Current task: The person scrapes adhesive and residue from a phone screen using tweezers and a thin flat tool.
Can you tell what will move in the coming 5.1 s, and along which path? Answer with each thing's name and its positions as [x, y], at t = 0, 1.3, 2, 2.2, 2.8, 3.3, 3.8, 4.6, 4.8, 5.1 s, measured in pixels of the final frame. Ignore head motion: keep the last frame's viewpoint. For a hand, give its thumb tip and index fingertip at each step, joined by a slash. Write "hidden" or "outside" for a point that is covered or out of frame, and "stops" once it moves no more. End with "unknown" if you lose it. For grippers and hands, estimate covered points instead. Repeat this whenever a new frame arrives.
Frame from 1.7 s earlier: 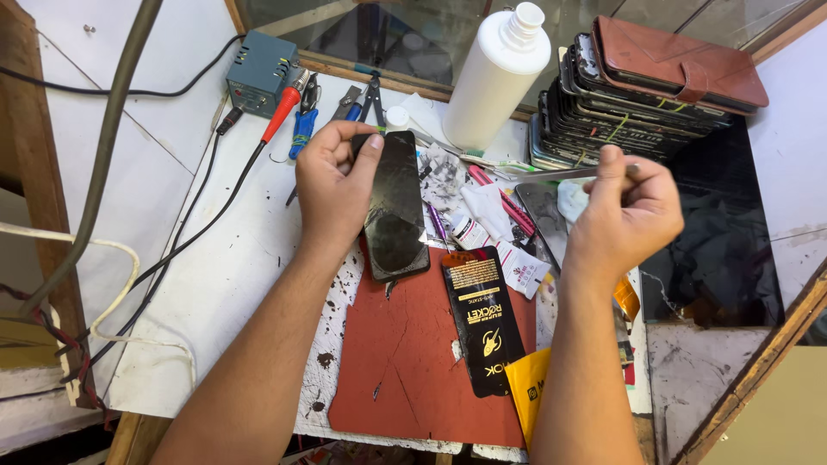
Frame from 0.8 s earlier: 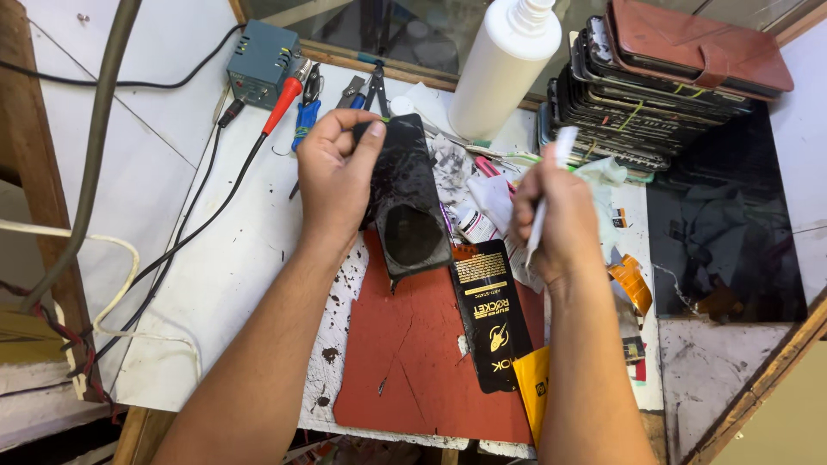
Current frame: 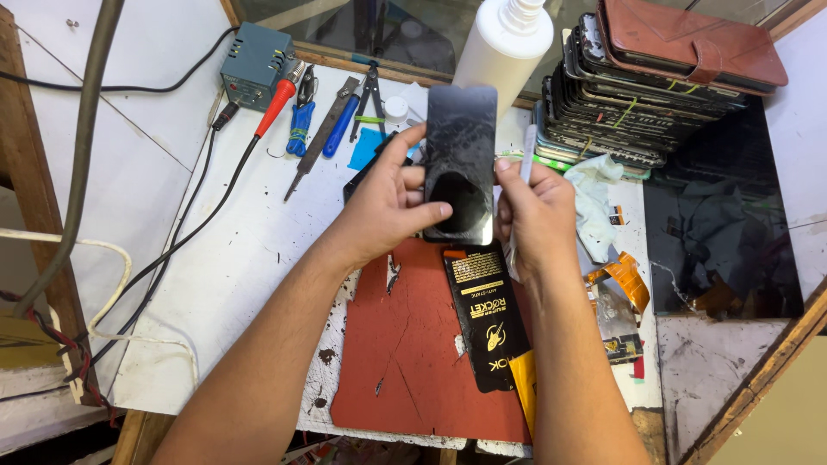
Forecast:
cracked phone screen with pink backing: [460, 165] [477, 158] [458, 156] [462, 154] [463, 151] [454, 143] [396, 138] [399, 162] [408, 169] [408, 170]
curved metal tweezers: [525, 174] [566, 184] [564, 186] [561, 187] [550, 193] [547, 191] [565, 201] [526, 162] [516, 166] [513, 165]
left hand: [444, 211]/[425, 128] [417, 170]/[426, 163] [398, 147]/[394, 118] [403, 144]/[398, 129] [396, 135]/[383, 137] [348, 114]/[360, 110] [361, 127]/[361, 113] [398, 161]/[380, 109] [407, 169]/[389, 112] [409, 169]/[391, 114]
right hand: [504, 162]/[502, 187] [525, 166]/[533, 153] [517, 177]/[529, 165] [515, 176]/[525, 161] [515, 161]/[525, 176] [523, 157]/[519, 172] [604, 149]/[560, 179] [504, 161]/[518, 154] [494, 164]/[507, 157] [492, 164]/[507, 155]

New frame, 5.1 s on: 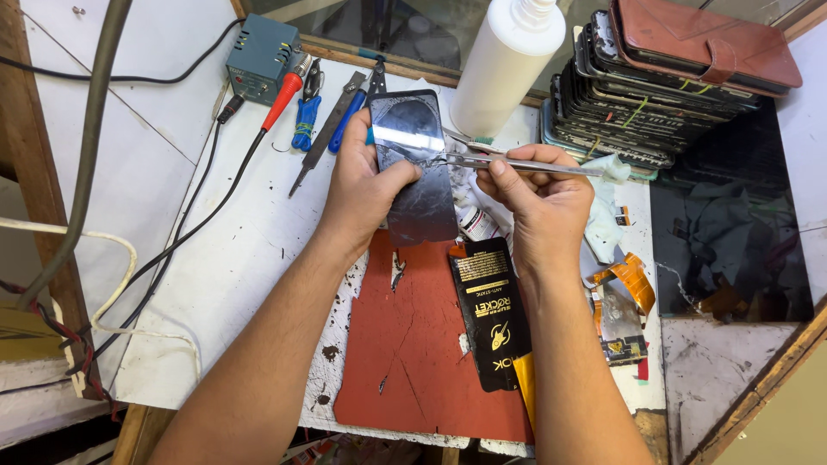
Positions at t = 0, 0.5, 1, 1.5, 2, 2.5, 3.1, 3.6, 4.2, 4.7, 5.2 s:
cracked phone screen with pink backing: [413, 168] [414, 166] [409, 167] [410, 164] [410, 159] [393, 154] [396, 153] [404, 155] [409, 161] stops
curved metal tweezers: [519, 164] [517, 166] [513, 172] [513, 173] [518, 162] [481, 148] [469, 180] [472, 181] stops
left hand: [415, 168]/[397, 111] [415, 165]/[394, 107] [411, 165]/[402, 105] [409, 161]/[403, 115] [413, 161]/[392, 98] [399, 154]/[372, 89] [401, 158]/[370, 92] [410, 159]/[375, 92] [414, 167]/[384, 93] [414, 163]/[387, 93] [415, 166]/[398, 100]
right hand: [498, 163]/[513, 154] [490, 167]/[503, 157] [482, 174]/[493, 157] [479, 174]/[492, 155] [520, 157]/[512, 140] [476, 177]/[487, 157] [466, 189]/[472, 173] [470, 188]/[477, 169] [472, 191]/[478, 175] [470, 192]/[475, 176] [470, 195]/[472, 182]

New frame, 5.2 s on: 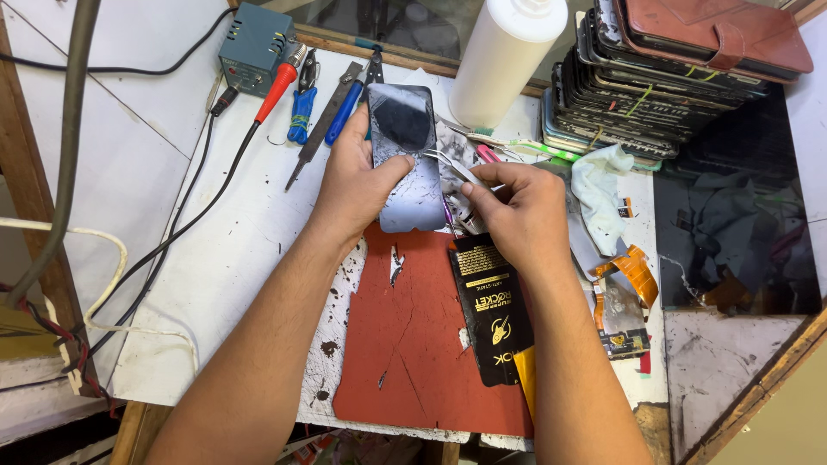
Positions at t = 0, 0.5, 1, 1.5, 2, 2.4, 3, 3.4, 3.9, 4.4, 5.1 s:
cracked phone screen with pink backing: [406, 158] [409, 159] [408, 159] [412, 160] [413, 162] [414, 162] [414, 162] [414, 164] [417, 168] [423, 174] [423, 174]
curved metal tweezers: [472, 178] [473, 180] [474, 179] [475, 180] [476, 178] [476, 179] [476, 178] [477, 178] [477, 171] [483, 166] [482, 166]
left hand: [413, 158]/[395, 90] [413, 159]/[402, 101] [412, 161]/[404, 102] [417, 163]/[414, 109] [415, 162]/[404, 110] [416, 163]/[380, 101] [416, 162]/[379, 100] [416, 165]/[382, 102] [418, 170]/[394, 111] stops
right hand: [469, 187]/[472, 174] [469, 189]/[474, 174] [471, 187]/[477, 167] [470, 186]/[474, 181] [472, 186]/[473, 187] [472, 185]/[475, 186] [472, 185]/[472, 192] [471, 186]/[471, 194] [472, 177]/[464, 190] [483, 171]/[474, 179] [480, 172]/[471, 179]

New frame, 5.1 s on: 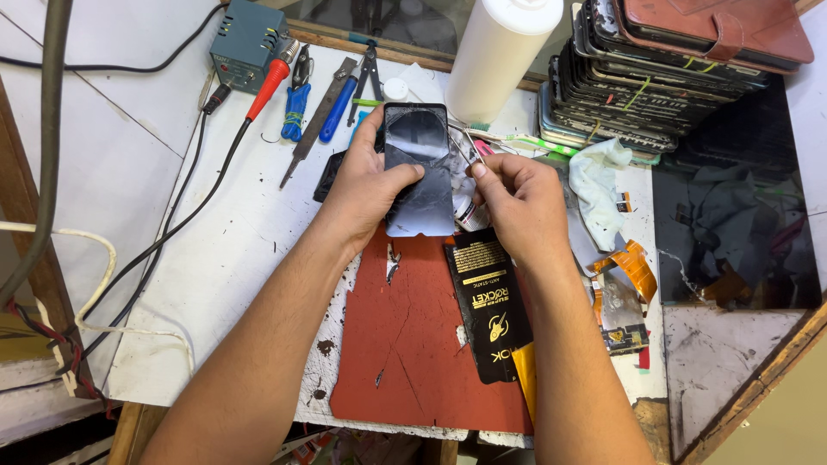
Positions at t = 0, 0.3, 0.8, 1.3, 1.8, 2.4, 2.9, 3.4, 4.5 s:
cracked phone screen with pink backing: [419, 171] [417, 170] [413, 158] [410, 156] [412, 156] [404, 153] [390, 141] [387, 140] [396, 132]
curved metal tweezers: [478, 161] [477, 162] [471, 172] [471, 176] [474, 178] [478, 171] hidden hidden hidden
black screen protector sheet with gold print: [490, 306] [490, 306] [490, 306] [490, 306] [490, 306] [490, 306] [490, 306] [468, 221] [470, 159]
left hand: [419, 169]/[391, 104] [418, 169]/[389, 106] [418, 161]/[376, 81] [412, 164]/[370, 84] [414, 163]/[372, 81] [410, 157]/[357, 80] [393, 143]/[345, 71] [391, 142]/[339, 71] [394, 130]/[380, 82]
right hand: [476, 168]/[467, 174] [475, 169]/[466, 175] [467, 177]/[466, 173] [466, 182]/[477, 172] [467, 183]/[476, 174] [474, 178]/[485, 170] [460, 249]/[452, 216] [514, 165]/[521, 156] [462, 183]/[471, 163]

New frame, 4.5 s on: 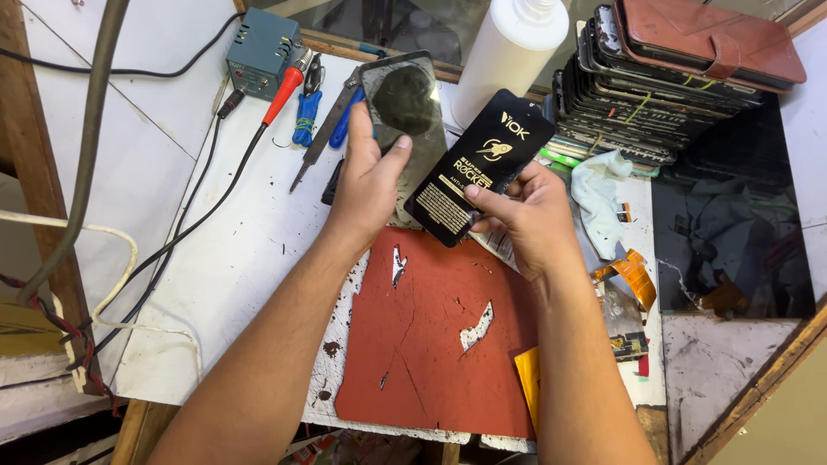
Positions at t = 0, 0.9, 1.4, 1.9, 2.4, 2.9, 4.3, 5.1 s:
cracked phone screen with pink backing: [408, 139] [438, 141] [440, 141] [437, 139] [436, 139] [436, 142] [348, 111] [379, 132]
black screen protector sheet with gold print: [479, 168] [494, 162] [494, 163] [503, 157] [499, 160] [498, 162] [478, 182] [426, 216]
left hand: [407, 138]/[394, 91] [433, 156]/[429, 113] [436, 160]/[428, 108] [435, 156]/[428, 113] [431, 156]/[424, 115] [431, 155]/[429, 124] [345, 117]/[327, 83] [371, 129]/[363, 92]
right hand: [471, 190]/[480, 172] [480, 181]/[498, 176] [485, 179]/[499, 176] [486, 176]/[498, 172] [483, 178]/[491, 167] [481, 180]/[488, 168] [469, 203]/[476, 199] [500, 199]/[513, 194]

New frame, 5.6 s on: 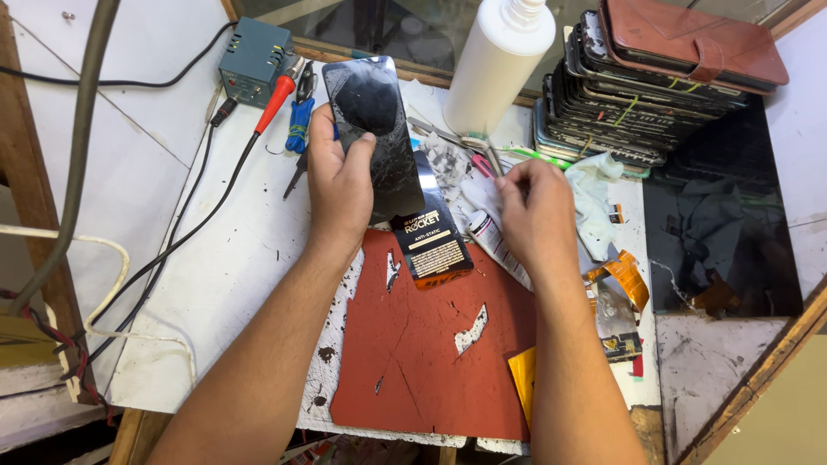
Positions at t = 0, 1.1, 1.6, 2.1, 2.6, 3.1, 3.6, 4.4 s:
cracked phone screen with pink backing: [375, 138] [411, 151] [414, 156] [413, 156] [415, 160] [414, 166] [413, 173] [418, 176]
curved metal tweezers: [499, 172] [475, 181] [476, 183] [474, 184] [474, 187] [472, 191] [471, 197] [487, 175]
left hand: [369, 135]/[360, 99] [419, 165]/[377, 96] [420, 169]/[381, 98] [420, 168]/[379, 90] [419, 176]/[384, 99] [416, 178]/[382, 107] [419, 182]/[392, 109] [423, 186]/[395, 115]
right hand: [502, 179]/[513, 184] [470, 190]/[474, 164] [471, 192]/[475, 171] [468, 192]/[472, 176] [472, 188]/[473, 176] [466, 197]/[468, 179] [467, 200]/[468, 195] [486, 179]/[489, 174]

